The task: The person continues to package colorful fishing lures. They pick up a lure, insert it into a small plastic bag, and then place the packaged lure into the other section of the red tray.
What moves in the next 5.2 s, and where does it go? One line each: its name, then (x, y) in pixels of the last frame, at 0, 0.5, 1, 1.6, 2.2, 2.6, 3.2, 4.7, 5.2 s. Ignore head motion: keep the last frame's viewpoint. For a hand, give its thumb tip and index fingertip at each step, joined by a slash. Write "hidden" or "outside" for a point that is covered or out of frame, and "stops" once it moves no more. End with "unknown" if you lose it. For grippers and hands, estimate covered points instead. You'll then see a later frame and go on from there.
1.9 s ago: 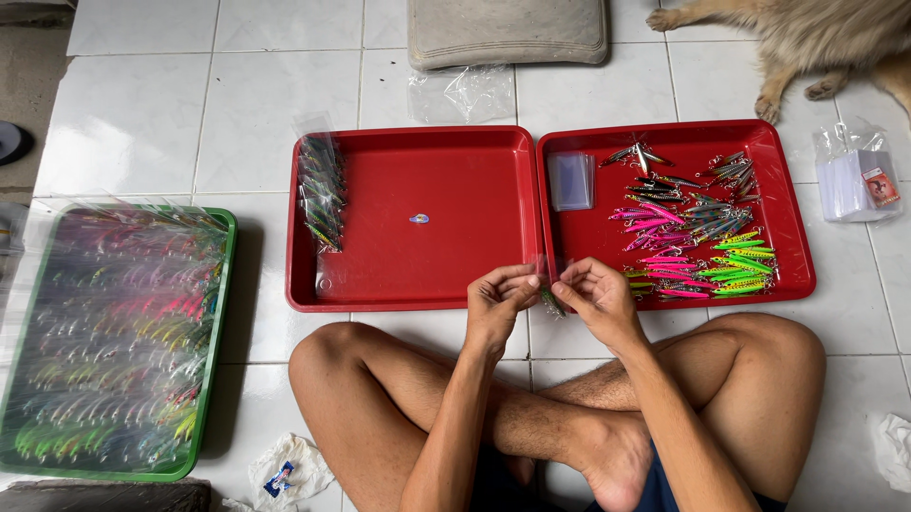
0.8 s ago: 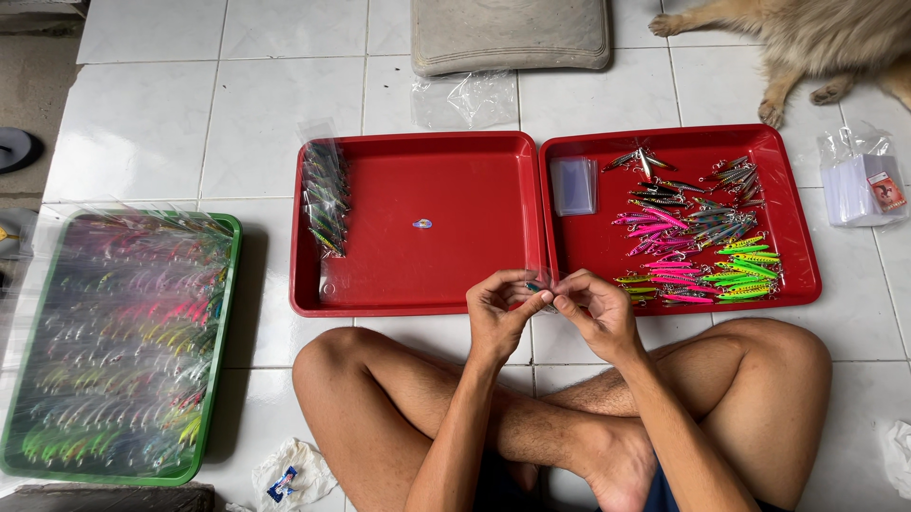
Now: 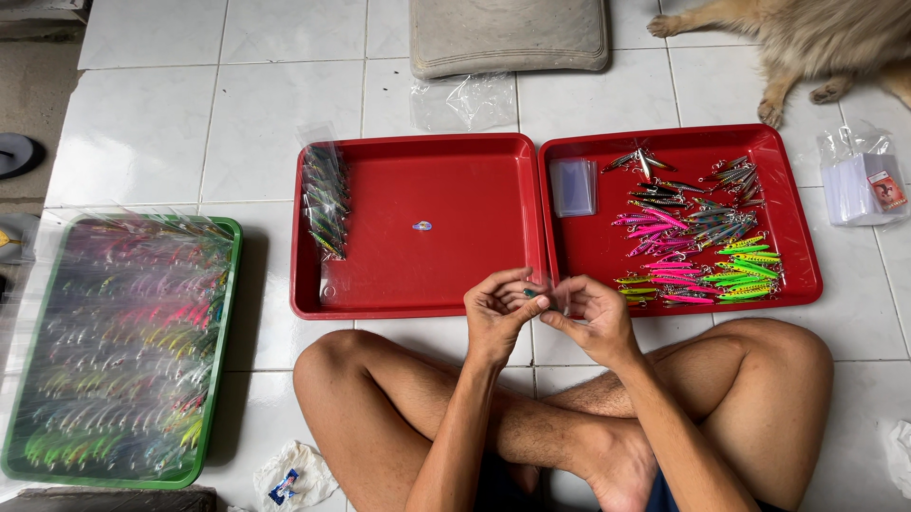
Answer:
dark green lure in a clear bag: (538, 294) (542, 296) (545, 297) (549, 306) (533, 304) (486, 296) (312, 247) stops
left hand: (551, 299)/(534, 271) (550, 306)/(536, 294) (554, 308)/(544, 292) (544, 289)/(540, 280) (524, 280)/(517, 281) (478, 272)/(471, 270) (426, 265)/(415, 264) (435, 263)/(428, 265) (501, 281)/(492, 278)
right hand: (540, 315)/(551, 294) (542, 317)/(549, 301) (543, 320)/(551, 312) (559, 293)/(562, 293) (545, 294)/(541, 293) (496, 297)/(496, 285) (314, 264)/(321, 246) (377, 263)/(374, 248) (580, 194)/(589, 178)

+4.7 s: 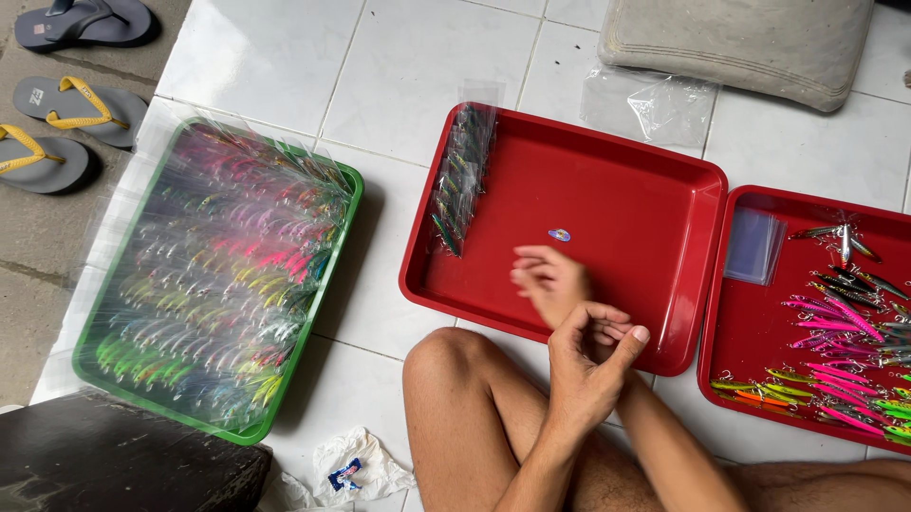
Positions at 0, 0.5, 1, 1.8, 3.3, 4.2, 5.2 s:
small clear plastic bag: hidden hidden (741, 251) (806, 248) (599, 241) (754, 390) (732, 382)
silver-green fishing lure: hidden hidden hidden hidden (591, 259) (748, 391) (732, 394)
left hand: (642, 327)/(626, 323) (717, 373)/(696, 361) (723, 379)/(704, 362) (720, 382)/(698, 368) (519, 323)/(517, 303) (721, 425)/(716, 380) (732, 409)/(728, 383)
right hand: (516, 272)/(516, 254) (758, 256)/(777, 241) (762, 254)/(770, 251) (781, 273)/(790, 258) (617, 257)/(617, 251) (806, 385)/(813, 353) (762, 406)/(747, 382)

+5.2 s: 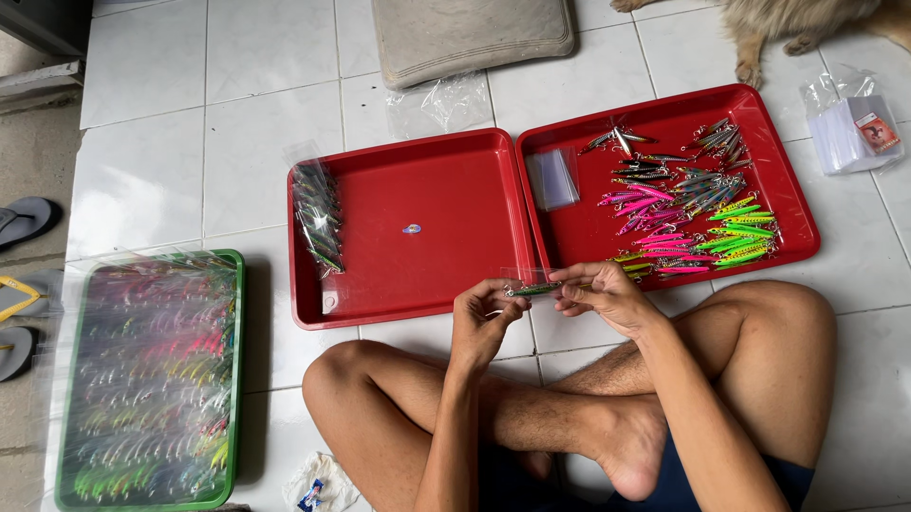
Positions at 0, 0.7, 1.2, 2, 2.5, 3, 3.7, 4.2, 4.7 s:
small clear plastic bag: (530, 282) (557, 301) (550, 308) (547, 307) (552, 310) (555, 314) (557, 317) (559, 300) (557, 318)
silver-green fishing lure: (534, 290) (567, 283) (569, 282) (566, 283) (572, 274) (570, 274) (570, 273) (577, 269) (576, 268)
left hand: (527, 300)/(521, 283) (564, 328)/(555, 307) (571, 319)/(564, 306) (567, 314)/(564, 298) (573, 325)/(567, 299) (576, 329)/(573, 300) (562, 330)/(575, 304) (570, 319)/(561, 297) (565, 320)/(573, 297)
right hand: (561, 290)/(551, 278) (577, 270)/(568, 264) (580, 267)/(572, 246) (575, 263)/(560, 254) (578, 265)/(571, 245) (575, 265)/(569, 246) (574, 263)/(568, 245) (582, 261)/(577, 242) (582, 257)/(576, 241)

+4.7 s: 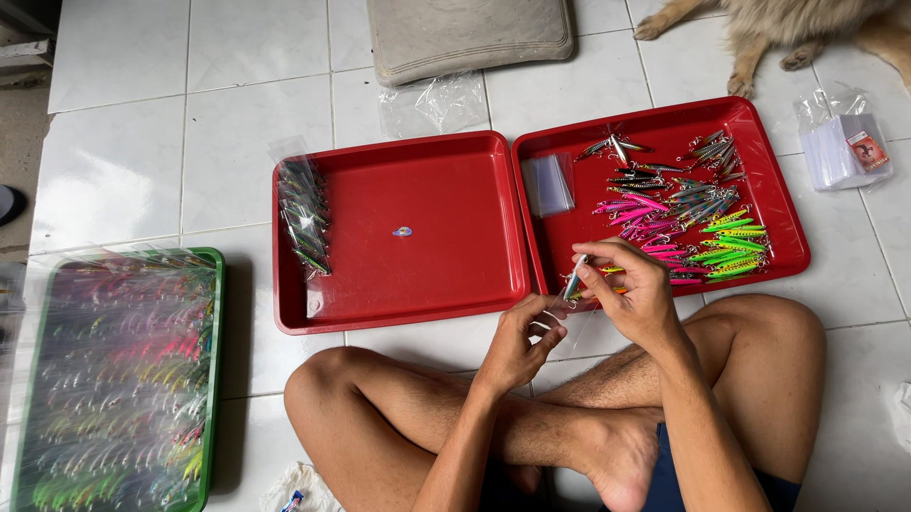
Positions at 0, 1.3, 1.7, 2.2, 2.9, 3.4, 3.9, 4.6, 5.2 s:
small clear plastic bag: (552, 327) (561, 306) (558, 308) (555, 300) (563, 302) (565, 303) (566, 301) (568, 305) (560, 311)
silver-green fishing lure: (575, 277) (609, 273) (605, 273) (600, 272) (590, 274) (588, 275) (591, 283) (578, 299) (569, 308)
left hand: (560, 330)/(570, 307) (562, 323)/(554, 307) (561, 323)/(559, 306) (555, 316)/(549, 306) (562, 322)/(549, 310) (563, 323)/(552, 311) (564, 324)/(552, 312) (575, 334)/(563, 318) (574, 335)/(566, 309)
right hand: (581, 267)/(576, 249) (621, 261)/(620, 245) (614, 262)/(613, 246) (612, 261)/(610, 245) (598, 264)/(599, 251) (599, 267)/(597, 252) (595, 270)/(589, 256) (582, 294)/(575, 271) (566, 289)/(557, 282)

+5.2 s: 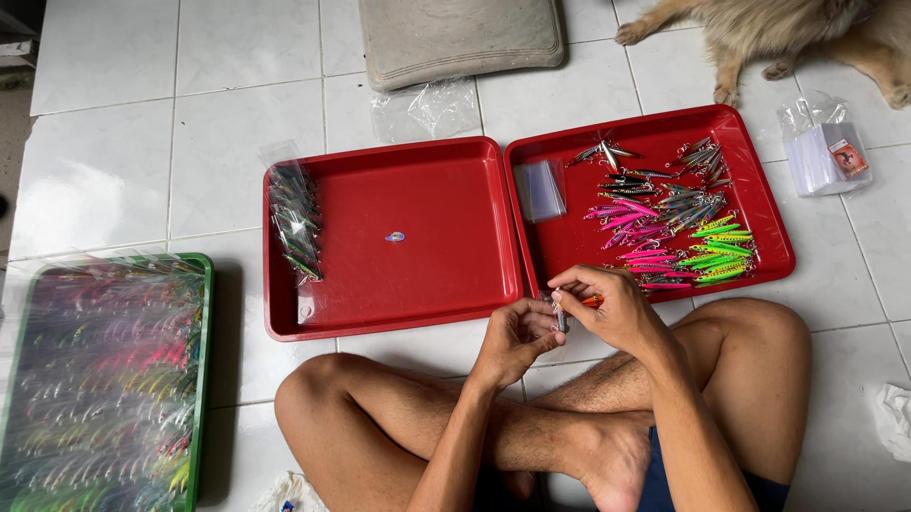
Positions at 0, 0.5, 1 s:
silver-green fishing lure: (561, 313) (552, 323) (551, 333)
right hand: (557, 294)/(549, 287) (542, 290)/(538, 297) (535, 294)/(542, 310)

